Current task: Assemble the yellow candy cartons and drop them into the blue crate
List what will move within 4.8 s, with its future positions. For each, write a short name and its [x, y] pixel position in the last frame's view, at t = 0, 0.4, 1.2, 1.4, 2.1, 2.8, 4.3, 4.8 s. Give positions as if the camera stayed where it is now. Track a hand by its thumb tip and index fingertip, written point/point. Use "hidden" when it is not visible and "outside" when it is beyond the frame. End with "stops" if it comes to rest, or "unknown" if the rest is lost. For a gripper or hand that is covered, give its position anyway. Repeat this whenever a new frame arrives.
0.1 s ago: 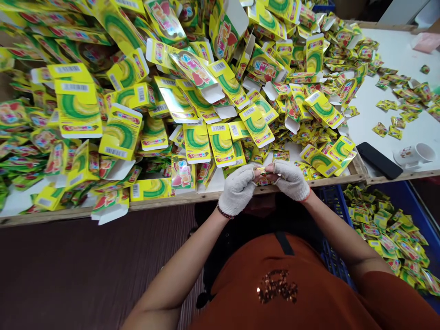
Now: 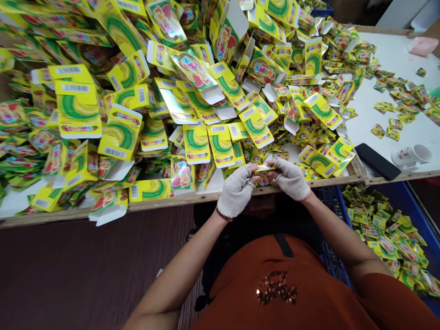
yellow candy carton: [256, 126] [256, 126] [256, 126] [256, 126] [256, 126] [256, 120] [255, 180] [256, 181]
small bunch of candy packets: hidden hidden [258, 174] [265, 167] [264, 173] [277, 141] [272, 174] [270, 178]
left hand: [257, 178]/[260, 169] [248, 185]/[244, 188] [256, 174]/[255, 179] [251, 166]/[252, 172] [265, 171]/[261, 165] [235, 144]/[241, 146] [251, 188]/[252, 169] [253, 188]/[254, 168]
right hand: [268, 172]/[265, 164] [311, 146]/[298, 152] [279, 158]/[276, 156] [279, 158]/[279, 161] [270, 166]/[270, 162] [272, 141]/[275, 135] [266, 170]/[268, 170] [269, 174]/[266, 178]

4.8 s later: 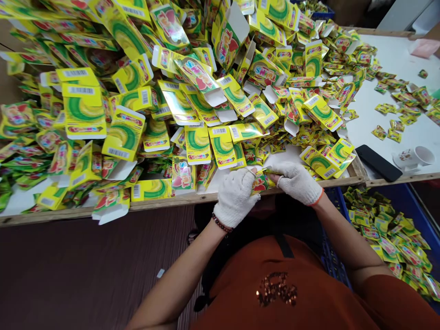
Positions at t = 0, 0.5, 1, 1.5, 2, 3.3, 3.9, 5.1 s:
yellow candy carton: [256, 182] [255, 181] [258, 180] [261, 179] [267, 167] [259, 174] [260, 176] hidden
left hand: [253, 188]/[254, 169] [253, 189]/[254, 169] [256, 186]/[257, 167] [258, 185]/[258, 166] [269, 172]/[266, 154] [255, 165]/[254, 166] [256, 176]/[259, 175] [267, 175]/[266, 174]
right hand: [268, 175]/[266, 179] [276, 183]/[263, 174] [269, 171]/[268, 171] [270, 174]/[265, 175] [274, 170]/[273, 176] [262, 167]/[262, 166] [265, 176]/[259, 176] [267, 159]/[263, 152]

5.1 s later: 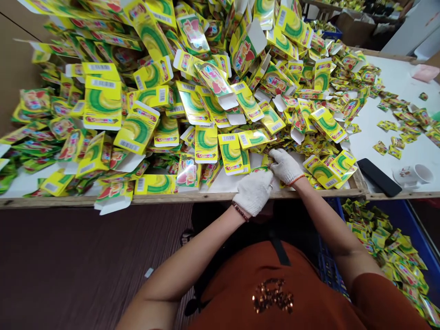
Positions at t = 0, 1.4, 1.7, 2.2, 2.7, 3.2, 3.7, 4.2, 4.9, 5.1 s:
yellow candy carton: [230, 153] [230, 153] [230, 153] [233, 156] [251, 183] [251, 187] [258, 193] [261, 188] [262, 187] [258, 186]
small bunch of candy packets: [268, 165] [272, 172] [268, 173] [276, 169] [279, 170] [269, 184] [269, 188] hidden hidden hidden
left hand: [270, 180]/[268, 178] [266, 169]/[260, 170] [269, 173]/[260, 171] [229, 163]/[238, 152] [254, 185]/[255, 173] [246, 196]/[248, 180] [250, 199]/[256, 183] [258, 195]/[256, 180] [254, 194]/[251, 171] [251, 195]/[247, 178]
right hand: [270, 164]/[267, 157] [271, 170]/[273, 173] [267, 171]/[274, 169] [279, 163]/[279, 161] [278, 167]/[279, 164] [271, 179]/[267, 178] [269, 181]/[268, 183] [266, 177]/[266, 180] [267, 181]/[265, 183] [268, 177]/[271, 182]

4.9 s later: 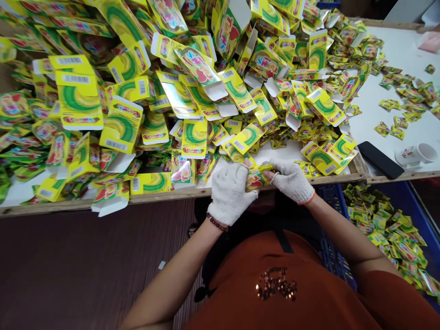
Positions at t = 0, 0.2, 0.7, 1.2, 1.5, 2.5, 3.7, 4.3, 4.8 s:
yellow candy carton: [257, 178] [254, 177] [256, 176] [263, 164] [270, 166] [271, 167] [272, 172] [274, 172] outside
left hand: [252, 185]/[247, 162] [249, 186]/[244, 170] [253, 185]/[248, 164] [262, 166]/[265, 159] [268, 166]/[263, 155] [266, 163]/[263, 161] [265, 174]/[271, 168] [263, 175]/[270, 168] [261, 171]/[259, 162]
right hand: [264, 172]/[262, 173] [265, 167]/[269, 172] [264, 177]/[262, 183] [270, 169]/[268, 170] [281, 162]/[284, 157] [275, 164]/[271, 160] [277, 172]/[270, 167] [280, 174]/[275, 176] [370, 155]/[338, 160]

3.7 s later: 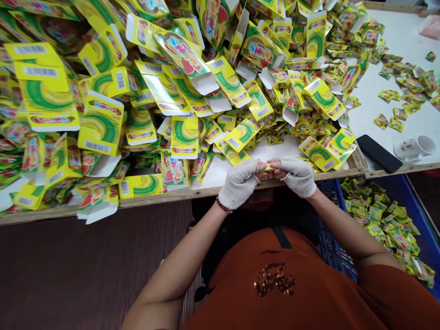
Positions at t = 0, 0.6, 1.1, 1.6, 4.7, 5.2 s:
yellow candy carton: [268, 171] [270, 171] outside hidden hidden hidden
small bunch of candy packets: hidden hidden hidden [284, 162] hidden [268, 177]
left hand: [261, 173]/[267, 167] [260, 174]/[267, 166] [257, 170]/[254, 160] [287, 164]/[282, 164] [31, 50]/[15, 43] unknown
right hand: [274, 171]/[267, 166] [277, 172]/[272, 175] [369, 151]/[337, 156] [287, 165]/[287, 165] unknown

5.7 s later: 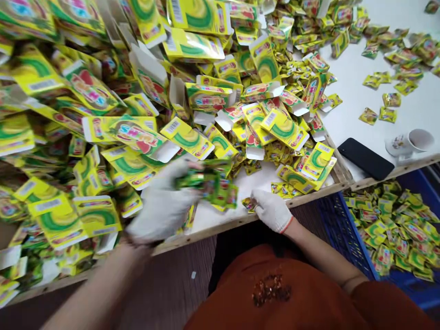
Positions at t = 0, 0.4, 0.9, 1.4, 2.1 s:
small bunch of candy packets: [250, 204] [282, 189] [277, 191] [240, 207] [243, 205]
handful of green candy packets: [212, 184] [256, 181] [252, 178] stops
left hand: [206, 178]/[204, 168] [250, 199]/[245, 178] [252, 221]/[249, 211] [230, 214]/[226, 212] [242, 212]/[244, 205]
right hand: [258, 204]/[253, 203] [286, 184]/[282, 185] [279, 187]/[276, 186] [248, 195]/[251, 198] [244, 198]/[247, 198]

